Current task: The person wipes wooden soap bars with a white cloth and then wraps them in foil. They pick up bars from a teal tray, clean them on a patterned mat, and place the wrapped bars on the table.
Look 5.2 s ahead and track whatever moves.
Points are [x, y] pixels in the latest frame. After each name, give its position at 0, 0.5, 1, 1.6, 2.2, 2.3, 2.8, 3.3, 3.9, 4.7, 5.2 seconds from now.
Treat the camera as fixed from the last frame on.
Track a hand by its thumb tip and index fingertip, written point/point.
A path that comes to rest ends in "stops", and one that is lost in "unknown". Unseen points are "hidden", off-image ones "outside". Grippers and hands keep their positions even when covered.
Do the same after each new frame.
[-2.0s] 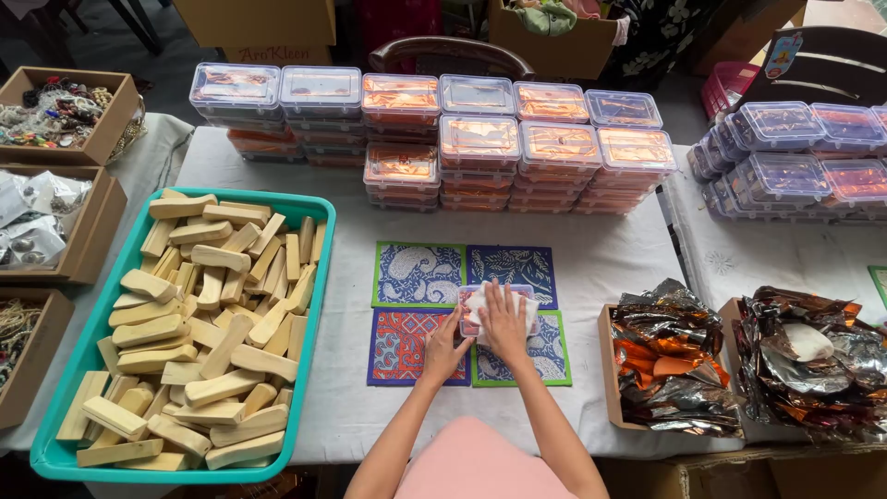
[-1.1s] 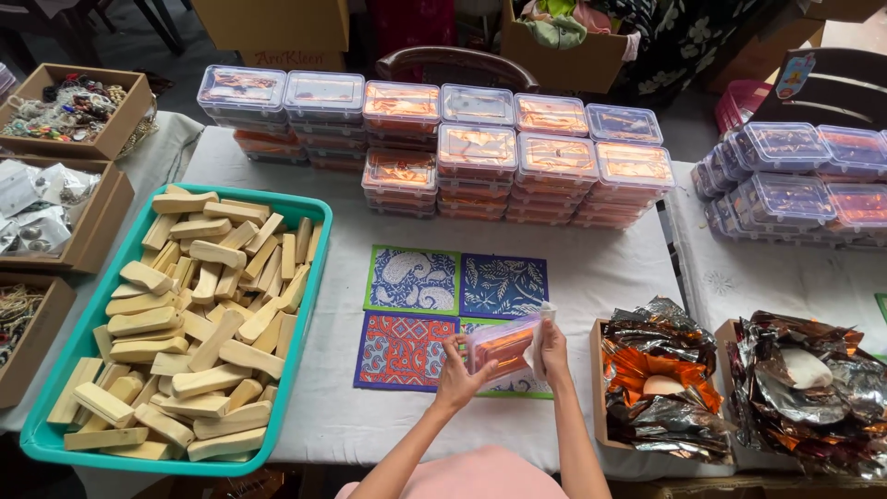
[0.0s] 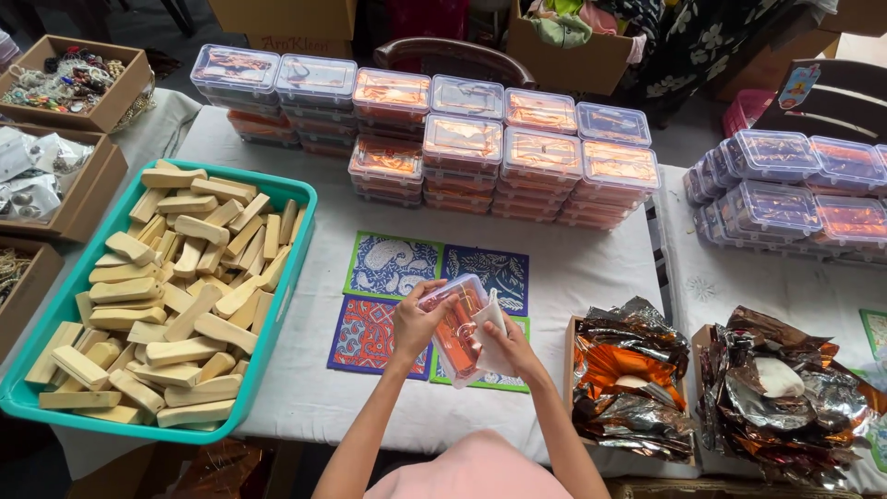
clear plastic box with copper foil contents: [462, 327] [481, 311] [479, 365] [452, 308] [430, 342] [407, 312] [365, 173] [370, 153] [378, 144] stops
white cloth: [491, 330] [521, 329] [514, 321] [458, 343] [499, 348] [500, 360] [503, 395] [473, 388] [470, 388] [474, 397] [470, 362]
left hand: [455, 299]/[443, 283] [457, 313]/[438, 292] [480, 352]/[467, 332] [422, 312]/[431, 307] [412, 338]/[405, 334] [390, 308]/[385, 309] [356, 179]/[349, 183] [372, 167]/[319, 160] [380, 157]/[331, 151] [398, 240]/[387, 230] [464, 353]/[460, 346]
right hand: [484, 326]/[480, 311] [537, 311]/[514, 301] [511, 314]/[500, 325] [447, 362]/[449, 328] [506, 334]/[506, 325] [508, 344]/[510, 334] [505, 378]/[509, 373] [475, 375]/[479, 366] [470, 374]/[473, 366] [475, 382]/[476, 375] [491, 344]/[475, 339]

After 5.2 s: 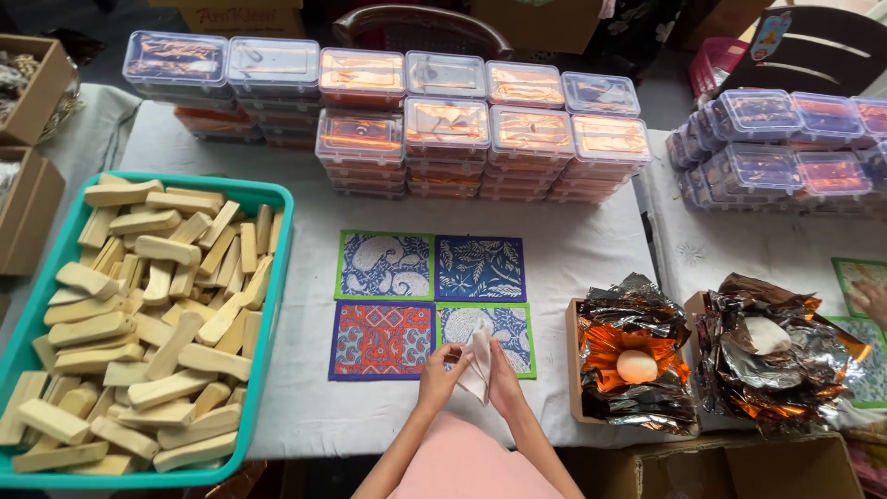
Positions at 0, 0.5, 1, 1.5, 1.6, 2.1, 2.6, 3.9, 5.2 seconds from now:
white cloth: [477, 363] [472, 355] [482, 352] [458, 330] [455, 331] [445, 322] [438, 324] [481, 337] [428, 319]
left hand: [472, 356]/[465, 348] [462, 356]/[465, 348] [473, 353]/[457, 331] [395, 411]/[384, 399] [364, 435]/[355, 425] [216, 438]/[206, 431] [114, 319]/[32, 305] [412, 300]/[416, 302] [387, 381]/[374, 366]
right hand: [496, 342]/[479, 337] [479, 353]/[469, 346] [510, 335]/[497, 332] [464, 370]/[462, 352] [454, 373]/[452, 348] [427, 354]/[431, 332] [421, 344]/[434, 333] [491, 358]/[504, 343] [429, 338]/[429, 312]

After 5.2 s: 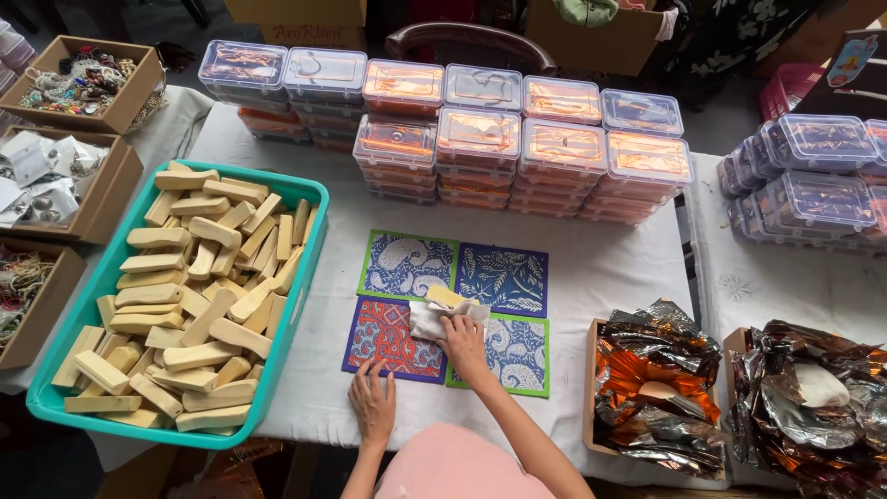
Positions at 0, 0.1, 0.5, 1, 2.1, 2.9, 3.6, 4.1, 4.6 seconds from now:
white cloth: [438, 320] [440, 322] [467, 332] [475, 378] [454, 320] [453, 315] [432, 351] [476, 321] [440, 335]
pale wooden bar: hidden hidden hidden [472, 357] [464, 349] [441, 337] [455, 350] [466, 360] [428, 372]
left hand: [391, 375]/[380, 359] [390, 374]/[380, 358] [417, 373]/[408, 357] [467, 352]/[464, 329] [462, 379]/[434, 337] [417, 331]/[420, 315] [427, 345]/[421, 323] [453, 374]/[454, 346] [429, 378]/[406, 322]
right hand: [438, 339]/[440, 313] [439, 345]/[442, 318] [475, 336]/[476, 318] [483, 341]/[472, 348] [481, 326]/[464, 323] [463, 329]/[461, 326] [430, 350]/[441, 338] [485, 320]/[474, 315] [452, 332]/[442, 325]

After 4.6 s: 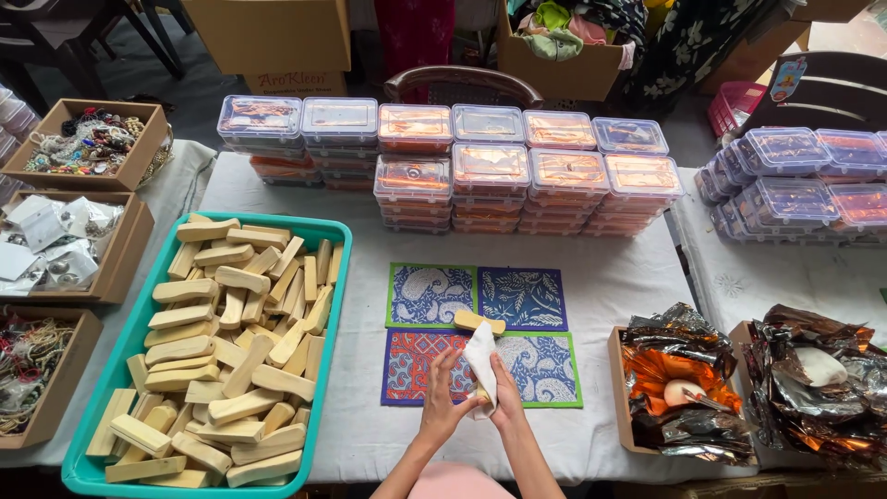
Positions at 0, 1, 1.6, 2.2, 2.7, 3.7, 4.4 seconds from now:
white cloth: [482, 359] [506, 369] [513, 343] [506, 344] [508, 352] [504, 353] [486, 357]
pale wooden bar: [481, 396] [486, 376] [507, 383] [507, 374] [487, 347] [482, 337] [466, 336]
left hand: [488, 401]/[458, 348] [483, 391]/[469, 373] [506, 393]/[496, 382] [512, 390]/[493, 354] [492, 356]/[479, 324] [492, 354]/[477, 320] [492, 374]/[447, 330]
right hand: [495, 354]/[482, 349] [519, 349]/[504, 353] [529, 339]/[515, 335] [520, 341]/[495, 341] [518, 340]/[504, 340] [513, 339]/[501, 340] [493, 349]/[483, 346]

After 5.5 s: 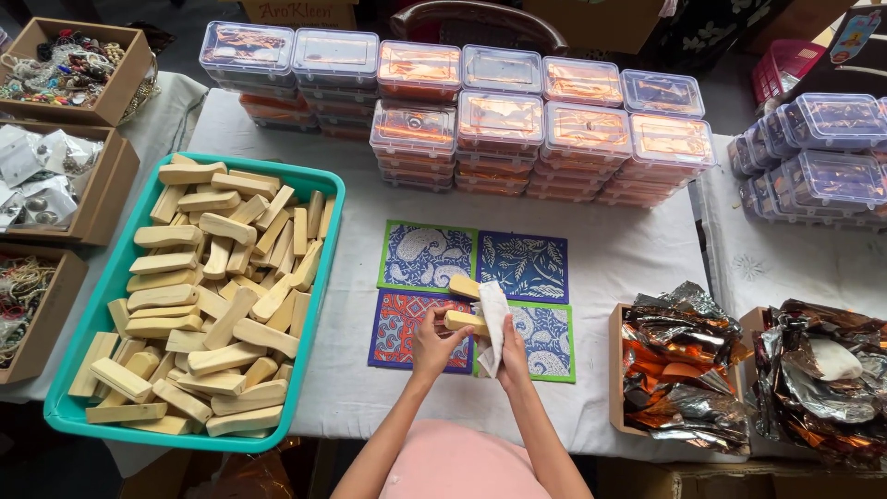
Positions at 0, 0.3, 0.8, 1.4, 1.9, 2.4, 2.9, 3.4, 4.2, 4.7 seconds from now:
white cloth: [493, 326] [522, 317] [488, 329] [531, 316] [524, 312] [508, 312] [483, 320] [483, 327] [505, 319] [498, 315]
pale wooden bar: [466, 323] [509, 348] [509, 328] [509, 304] [463, 315] stops
pale wooden bar: [467, 287] [467, 287] [467, 287] [471, 292] [426, 312] [501, 336] [476, 316] [472, 335] [480, 335] [490, 336]
left hand: [473, 330]/[453, 307] [499, 362]/[495, 349] [492, 337]/[459, 295] [458, 314]/[457, 288] [424, 329]/[417, 314] [499, 370]/[496, 347] [483, 347]/[436, 299] [460, 332]/[454, 303] [478, 349]/[463, 338] [494, 361]/[455, 316]
right hand: [508, 315]/[489, 313] [536, 315]/[513, 309] [497, 322]/[482, 318] [535, 311]/[526, 311] [541, 310]/[521, 299] [523, 312]/[496, 306] [490, 316]/[474, 312] [495, 319]/[480, 322] [515, 314]/[491, 304] [509, 314]/[484, 309]

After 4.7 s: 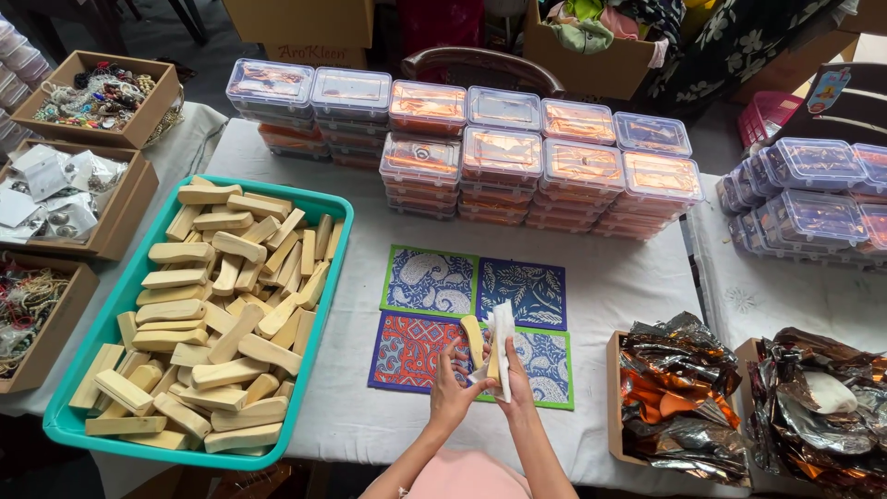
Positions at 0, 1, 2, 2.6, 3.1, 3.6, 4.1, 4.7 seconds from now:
white cloth: [502, 341] [496, 348] [507, 347] [488, 354] [504, 350] [491, 356] [515, 361] [504, 355]
pale wooden bar: [493, 360] [489, 362] [505, 372] [467, 341] [498, 374] [468, 350] [492, 372] [494, 378]
left hand: [497, 385]/[460, 339] [502, 395]/[482, 349] [511, 400]/[492, 346] [480, 373]/[442, 319] [503, 406]/[488, 353] [482, 377]/[448, 322] [483, 384]/[479, 358] [497, 406]/[497, 373]
right hand: [512, 340]/[488, 335] [505, 347]/[483, 344] [514, 348]/[497, 342] [494, 349]/[482, 352] [512, 347]/[491, 343] [495, 351]/[485, 352] [525, 352]/[503, 346] [513, 349]/[490, 347]

